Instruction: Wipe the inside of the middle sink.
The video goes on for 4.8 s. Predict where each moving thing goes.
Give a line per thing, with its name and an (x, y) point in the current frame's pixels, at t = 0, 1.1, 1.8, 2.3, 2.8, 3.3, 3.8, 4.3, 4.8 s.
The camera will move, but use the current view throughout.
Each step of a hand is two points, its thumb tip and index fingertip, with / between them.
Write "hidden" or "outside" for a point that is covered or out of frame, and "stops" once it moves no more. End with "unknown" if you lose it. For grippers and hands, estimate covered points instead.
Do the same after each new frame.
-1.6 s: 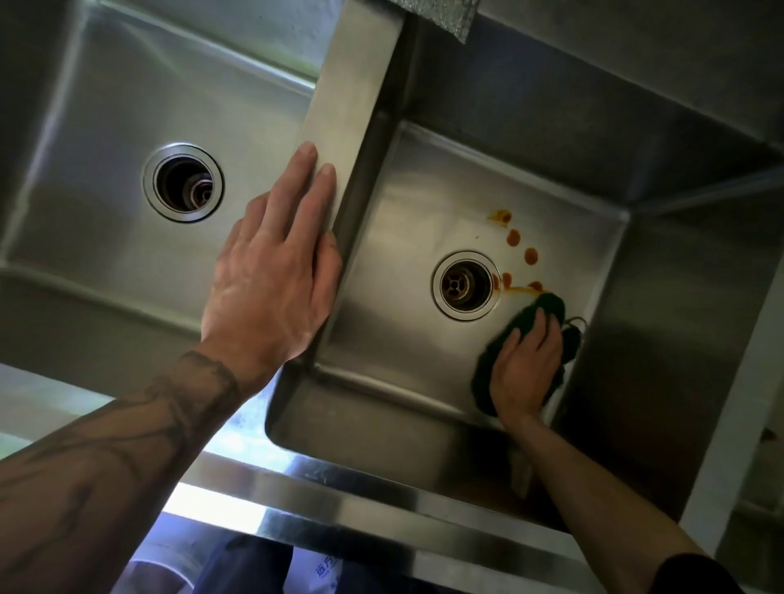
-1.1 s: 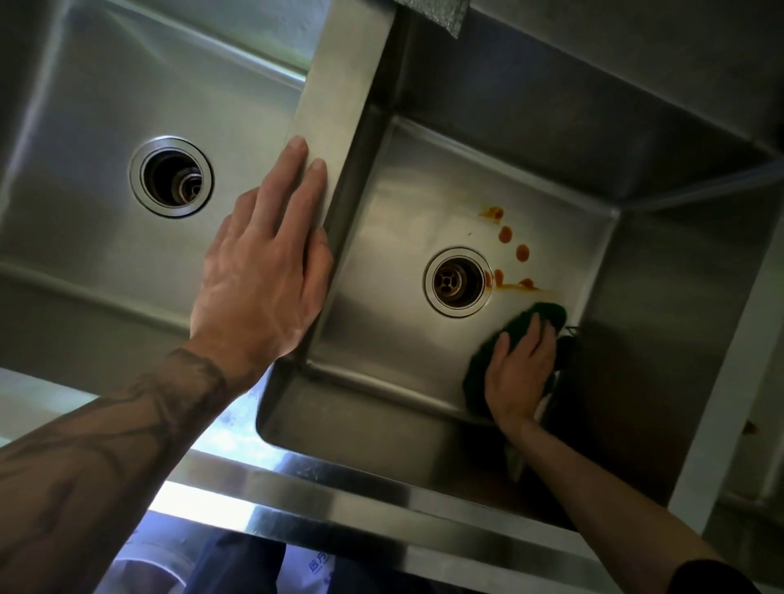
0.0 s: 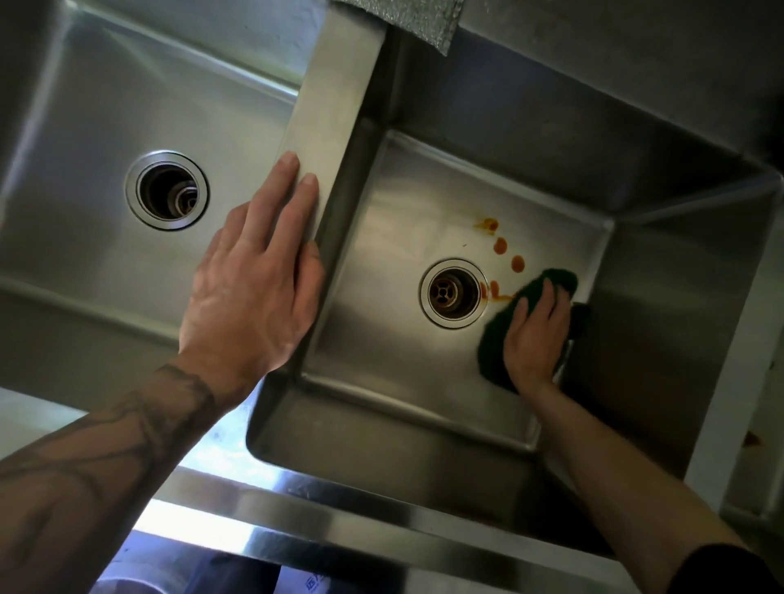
dark green cloth: (527, 326) (521, 397) (513, 411) (495, 378) (521, 312) (521, 292) (551, 293) (558, 271) (544, 259)
right hand: (527, 302)/(549, 286) (494, 426)/(526, 378) (497, 429)/(522, 397) (494, 401)/(509, 358) (492, 291)/(523, 285) (495, 278)/(518, 257) (544, 272)/(565, 261) (557, 246)/(580, 236) (537, 229)/(557, 219)

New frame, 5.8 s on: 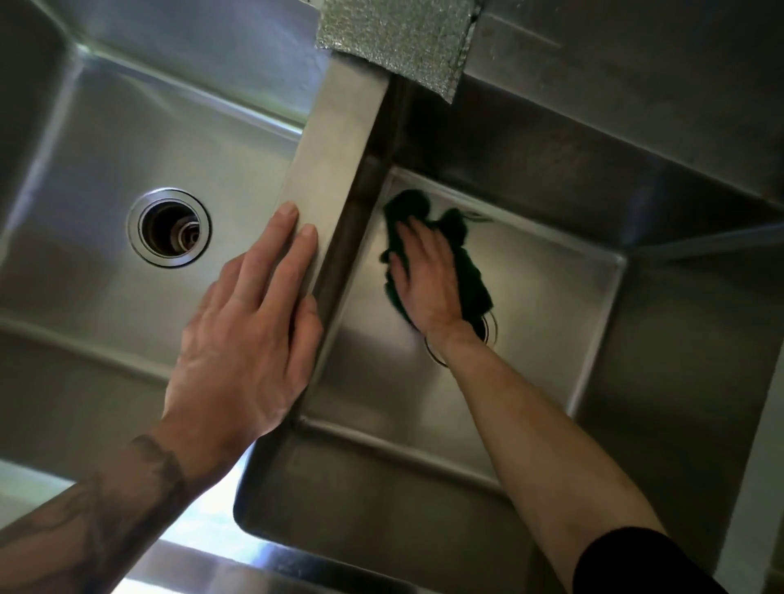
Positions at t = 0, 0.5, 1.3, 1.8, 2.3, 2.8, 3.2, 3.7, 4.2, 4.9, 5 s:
dark green cloth: (435, 260) (455, 261) (501, 363) (485, 343) (462, 363) (457, 362) (460, 362) (461, 363) (479, 348) (443, 251) (484, 258)
right hand: (399, 252)/(407, 222) (416, 253)/(432, 225) (474, 359)/(484, 330) (457, 335)/(475, 310) (442, 333)/(445, 334) (443, 326)/(444, 329) (436, 325)/(439, 339) (435, 334)/(445, 341) (508, 318)/(484, 314) (444, 260)/(464, 246) (484, 257)/(509, 254)

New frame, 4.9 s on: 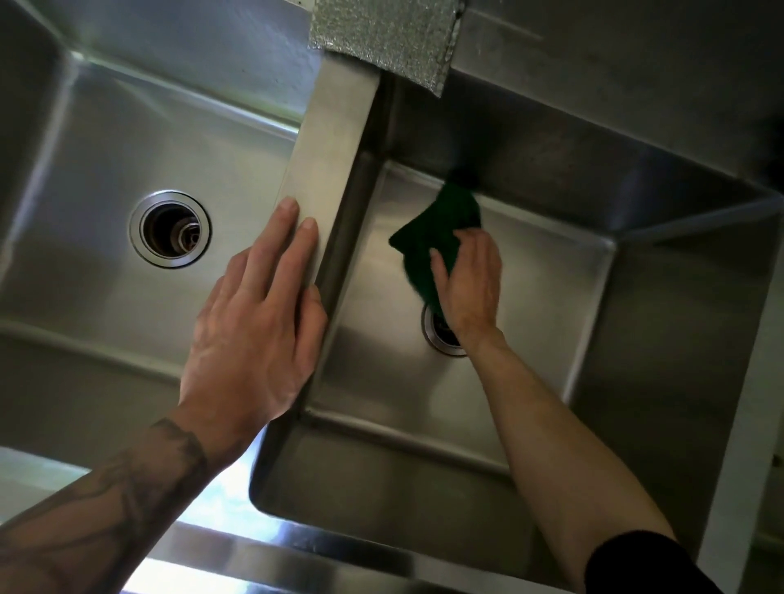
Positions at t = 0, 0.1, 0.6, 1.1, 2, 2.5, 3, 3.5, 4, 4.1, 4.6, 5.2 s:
dark green cloth: (439, 242) (479, 248) (378, 220) (371, 194) (361, 226) (343, 265) (335, 293) (328, 310) (317, 343) (318, 337) (328, 332) (301, 407)
left hand: (307, 289)/(301, 226) (308, 290)/(300, 225) (306, 288)/(299, 224) (305, 290)/(301, 228) (306, 288)/(299, 230) (286, 289)/(298, 234) (277, 311)/(286, 252) (275, 310)/(284, 251) (279, 308)/(284, 252) (284, 307)/(288, 249) (283, 307)/(288, 249) (276, 308)/(292, 266)
right hand: (439, 251)/(458, 237) (478, 247)/(502, 243) (368, 188)/(394, 182) (395, 118)/(395, 128) (362, 183)/(368, 175) (358, 211)/(359, 206) (354, 235)/(353, 234) (344, 255)/(345, 250) (329, 279)/(334, 265) (336, 273)/(339, 265) (341, 283)/(344, 281) (312, 326)/(322, 313)

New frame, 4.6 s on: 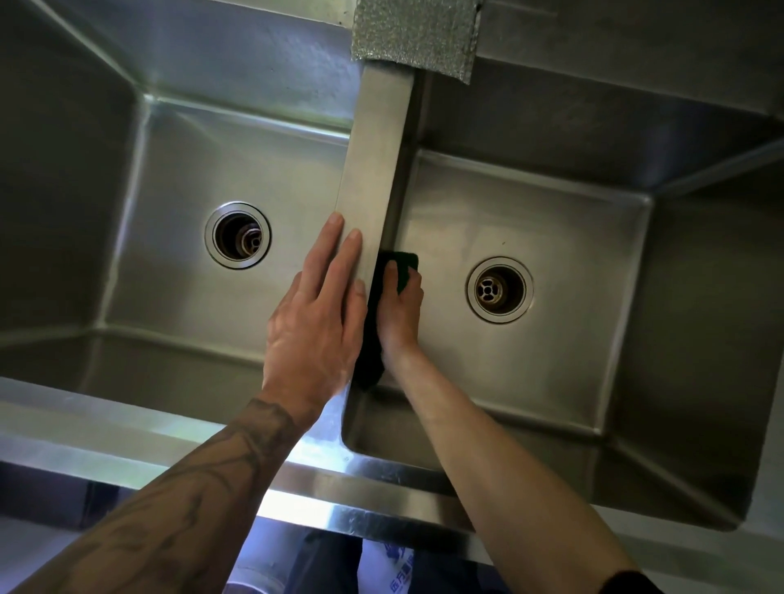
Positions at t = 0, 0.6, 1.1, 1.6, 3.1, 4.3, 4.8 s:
dark green cloth: (383, 309) (372, 370) (375, 380) (381, 400) (427, 430) (491, 444) (432, 424)
left hand: (354, 281)/(352, 233) (348, 283)/(354, 248) (351, 282)/(351, 233) (350, 292)/(341, 246) (355, 403)/(312, 364) (416, 451)/(366, 420) (413, 448)/(364, 421)
right hand: (392, 263)/(392, 262) (375, 299)/(379, 289) (373, 316)/(379, 311) (363, 356)/(368, 345) (419, 425)/(409, 418) (488, 443)/(470, 427) (413, 416)/(404, 415)

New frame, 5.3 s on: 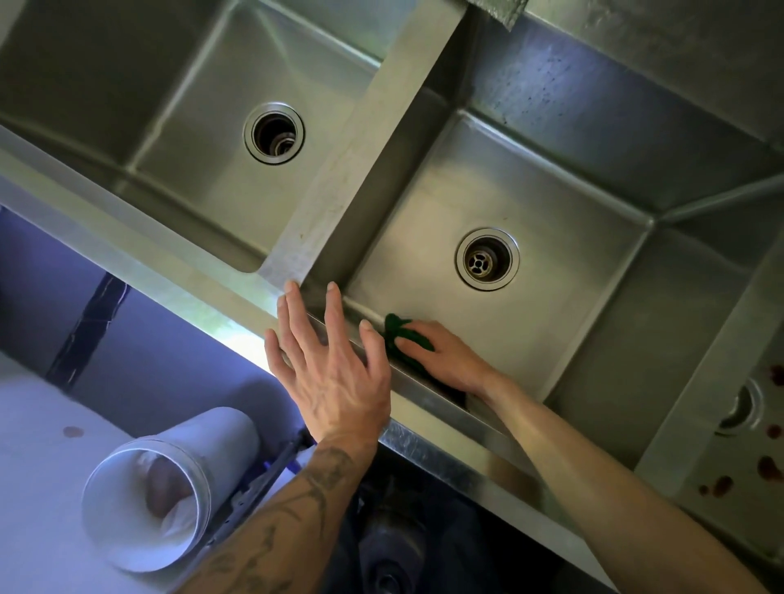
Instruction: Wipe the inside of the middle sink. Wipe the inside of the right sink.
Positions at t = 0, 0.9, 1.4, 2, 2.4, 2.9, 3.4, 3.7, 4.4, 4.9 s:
dark green cloth: (414, 350) (465, 388) (500, 407) (511, 398) (577, 373) (566, 381) (571, 370) (594, 368) (627, 369) (634, 339)
left hand: (355, 325)/(324, 289) (353, 325)/(325, 289) (350, 324)/(320, 288) (408, 334)/(380, 294) (575, 361)/(554, 338) (598, 387)/(564, 370) (591, 374)/(558, 373) (614, 373)/(592, 366) (646, 364)/(642, 362) (655, 342)/(629, 335)
right hand: (399, 338)/(391, 338) (457, 377)/(445, 374) (484, 393)/(478, 394) (513, 374)/(499, 363) (613, 373)/(595, 348) (703, 388)/(748, 368) stops

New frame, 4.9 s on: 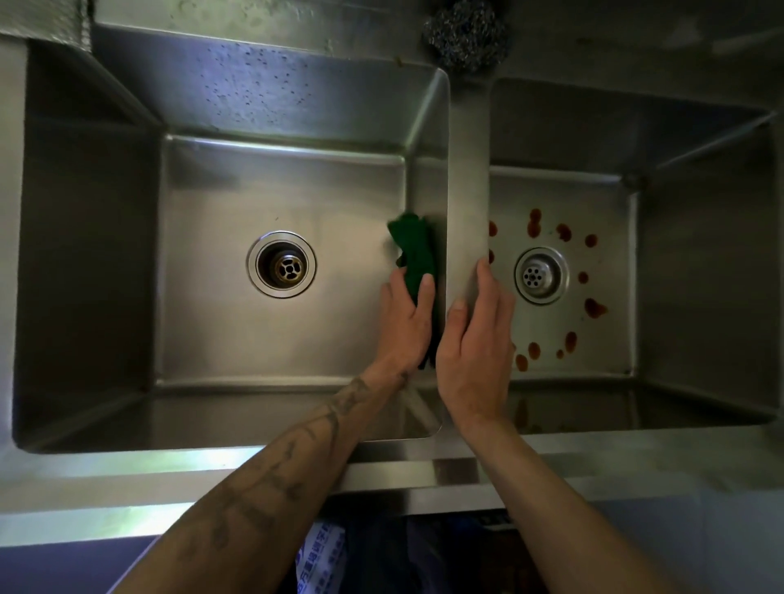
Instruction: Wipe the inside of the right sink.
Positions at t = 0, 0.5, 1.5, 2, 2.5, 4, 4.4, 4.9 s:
dark green cloth: (418, 276) (417, 280) (413, 277) (422, 261) (432, 200) (409, 240) (402, 347) (421, 363)
left hand: (428, 272)/(418, 272) (426, 258)/(420, 256) (422, 240)/(416, 239) (424, 218)/(419, 219) (431, 150)/(427, 155) (416, 220)/(409, 224) (413, 323)/(401, 316) (425, 316)/(430, 321)

